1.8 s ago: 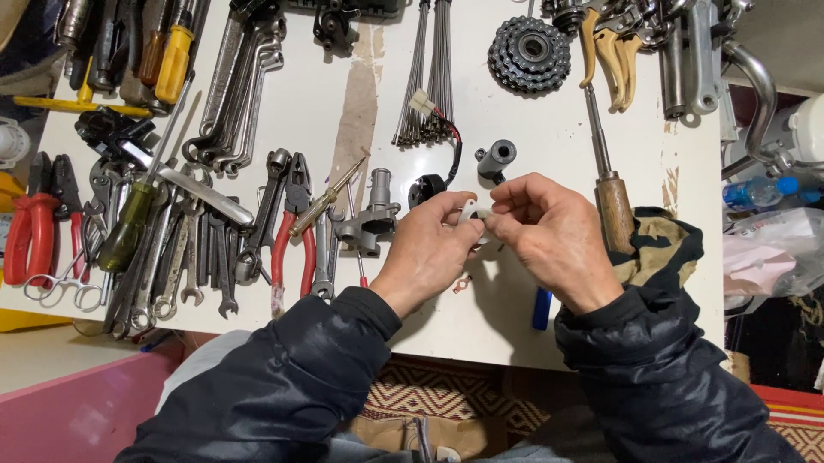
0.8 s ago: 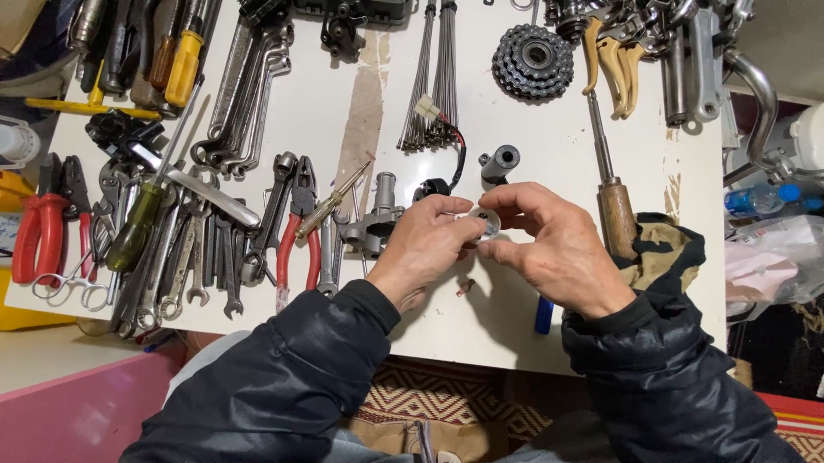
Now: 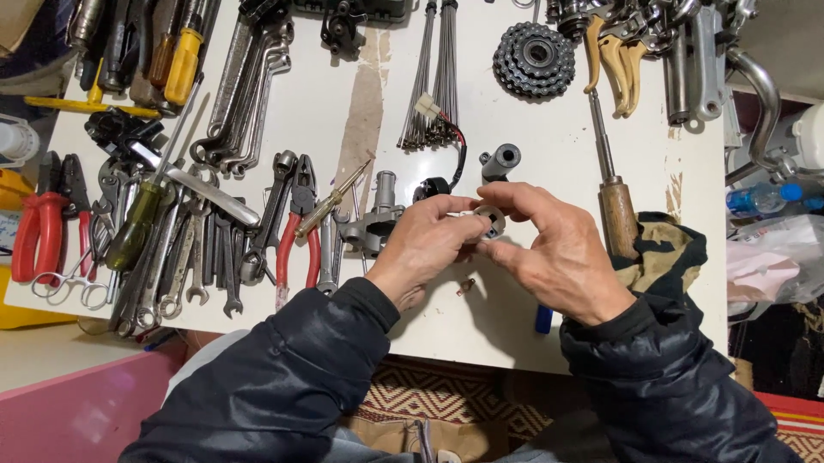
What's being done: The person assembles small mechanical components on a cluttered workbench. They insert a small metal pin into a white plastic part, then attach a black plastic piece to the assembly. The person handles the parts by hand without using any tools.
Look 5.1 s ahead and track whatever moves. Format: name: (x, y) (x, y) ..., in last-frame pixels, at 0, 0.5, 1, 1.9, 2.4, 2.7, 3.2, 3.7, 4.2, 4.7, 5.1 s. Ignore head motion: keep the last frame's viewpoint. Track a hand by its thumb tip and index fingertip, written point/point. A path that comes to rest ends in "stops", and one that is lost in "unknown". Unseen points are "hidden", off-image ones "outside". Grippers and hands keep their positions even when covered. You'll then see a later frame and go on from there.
left hand: (488, 231)/(479, 213) (482, 232)/(473, 215) (476, 213)/(471, 201) (482, 218)/(475, 204) stops
right hand: (483, 248)/(480, 194) (490, 246)/(473, 192) (514, 247)/(502, 243) (508, 242)/(508, 243) (514, 232)/(504, 231) (514, 223)/(505, 207) (510, 221)/(503, 205) (506, 214)/(501, 199) (499, 219)/(491, 206) (513, 217)/(507, 197) (510, 215)/(497, 207)

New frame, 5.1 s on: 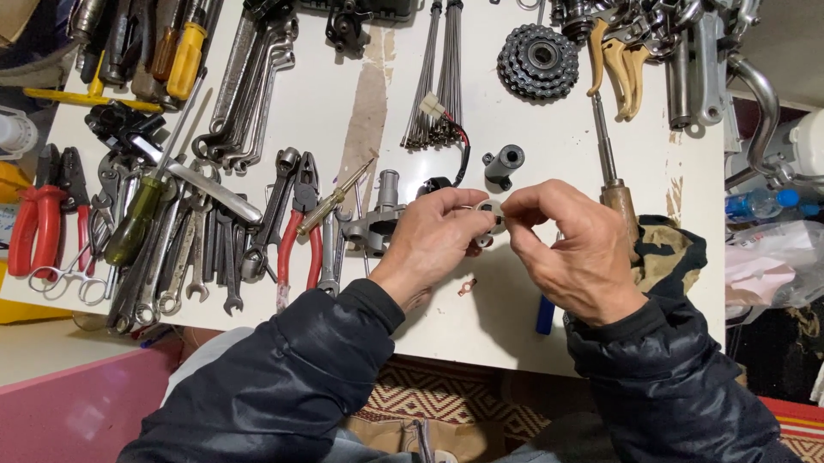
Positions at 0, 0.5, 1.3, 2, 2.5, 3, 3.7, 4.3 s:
white plastic switch housing: (488, 220) (485, 220) (485, 227) (491, 224) (485, 219) (488, 221) (480, 210) (473, 201)
left hand: (491, 217)/(480, 201) (487, 220)/(479, 200) (487, 230)/(480, 209) (495, 225)/(485, 207) (488, 220)/(476, 201) (485, 230)/(492, 196) (475, 224)/(490, 210) (476, 199)/(465, 179)
right hand: (515, 216)/(503, 208) (509, 217)/(491, 224) (505, 232)/(489, 224) (509, 223)/(503, 206) (519, 226)/(493, 216) (529, 225)/(521, 219) (539, 236)/(531, 228) (462, 296)/(456, 291)

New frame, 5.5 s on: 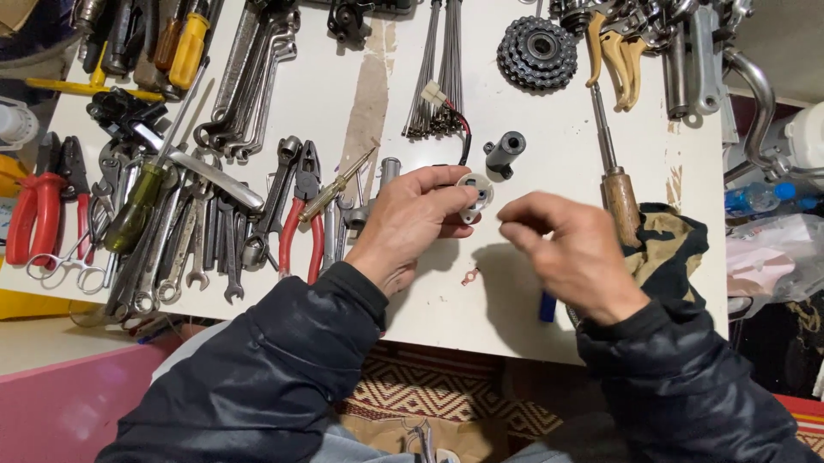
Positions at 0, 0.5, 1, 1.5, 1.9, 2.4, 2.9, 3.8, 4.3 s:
white plastic switch housing: (474, 197) (487, 205) (488, 212) (488, 217) (487, 217) (493, 217) (498, 217) stops
small metal pin: (498, 219) (505, 203) (500, 213) hidden hidden hidden hidden (510, 219) (510, 222)
left hand: (476, 192)/(466, 177) (488, 207)/(481, 185) (492, 212)/(486, 191) (493, 221)/(488, 196) (492, 221)/(489, 198) (496, 220)/(491, 195) (505, 216)/(498, 200) (504, 213)/(494, 198) (503, 221)/(494, 202)
right hand: (507, 226)/(497, 215) (511, 204)/(508, 191) (507, 215)/(502, 201) (507, 226)/(501, 214) (507, 223)/(501, 214) (508, 224)/(510, 219) (513, 220)/(512, 218) (522, 222)/(518, 215) (521, 227)/(515, 220)

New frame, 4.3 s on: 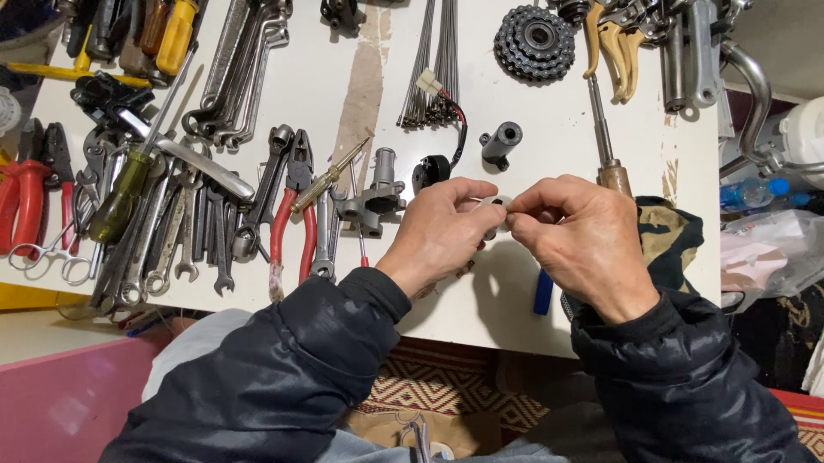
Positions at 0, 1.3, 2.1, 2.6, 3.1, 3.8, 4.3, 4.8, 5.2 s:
small copper contact plate: (466, 268) (466, 268) (466, 268) (466, 268) (466, 268) (462, 268) (487, 251) (515, 230) (532, 213)
left hand: (498, 212)/(489, 193) (502, 212)/(492, 199) (505, 205)/(499, 200) (502, 203)/(493, 196) (502, 195)/(494, 191) (501, 186)/(496, 178) (499, 183)/(497, 173) (499, 180)/(496, 171) (508, 189)/(512, 181)
right hand: (516, 219)/(510, 211) (520, 213)/(523, 210) (523, 217)/(522, 211) (519, 210)/(515, 207) (545, 197)/(525, 199) (463, 269)/(472, 264) (473, 272)/(473, 268) (525, 234)/(514, 231) (535, 227)/(524, 214)

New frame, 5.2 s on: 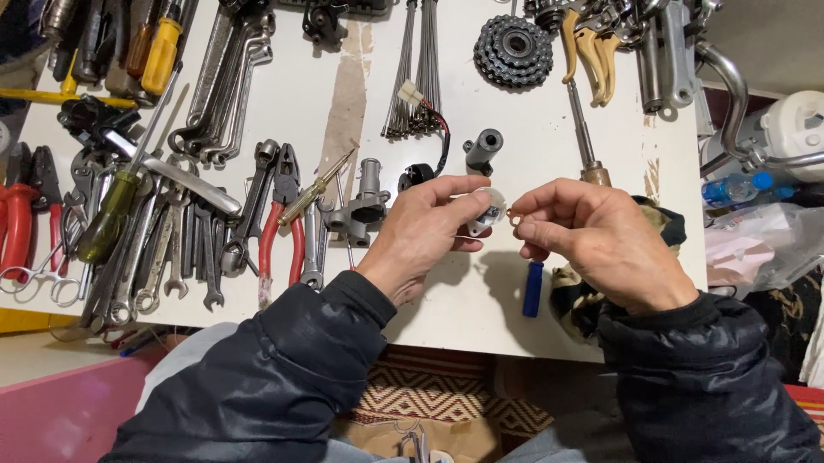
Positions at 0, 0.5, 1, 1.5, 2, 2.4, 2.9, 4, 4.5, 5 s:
small copper contact plate: (514, 217) (517, 210) (507, 203) (507, 203) (500, 211) (496, 210) (498, 211) (499, 214) stops
right hand: (519, 230)/(508, 218) (522, 218)/(521, 217) (514, 216)/(518, 208) (512, 215)/(514, 193) (510, 218)/(510, 205) (505, 213)/(512, 199) (503, 212)/(514, 205) (504, 212)/(510, 215) (500, 214)/(505, 215) (495, 214)/(499, 216)

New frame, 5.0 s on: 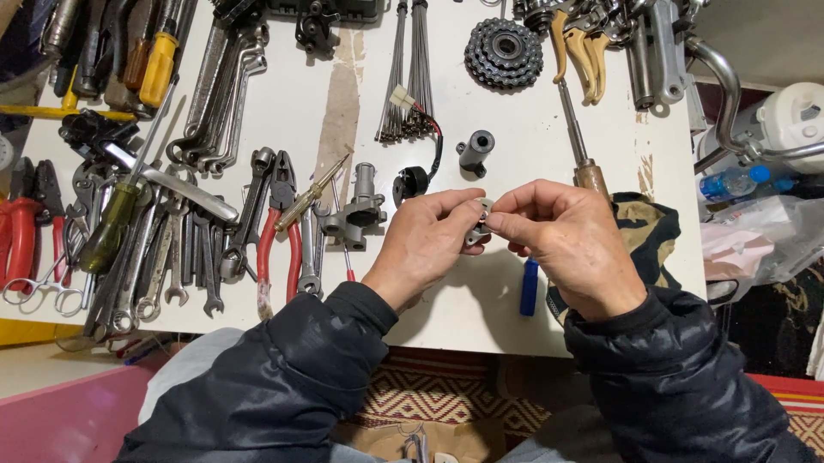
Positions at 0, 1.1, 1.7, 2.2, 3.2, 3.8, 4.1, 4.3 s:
white plastic switch housing: (480, 220) (482, 222) (477, 224) (476, 222) (491, 228) (530, 245) (521, 227) (468, 213)
small copper contact plate: (483, 220) (484, 222) (483, 225) (484, 224) hidden hidden (529, 225) (476, 208)
left hand: (480, 201)/(488, 193) (479, 217)/(485, 199) (470, 228)/(478, 202) (474, 226)/(483, 196) (505, 229)/(493, 203) (545, 248)/(526, 218) (526, 223)/(515, 193) (470, 208)/(466, 178)
right hand: (487, 217)/(492, 219) (493, 224)/(493, 213) (491, 225)/(489, 203) (493, 224)/(489, 201) (505, 234)/(499, 208) (551, 254)/(538, 222) (547, 226)/(541, 204) (544, 210)/(536, 200)

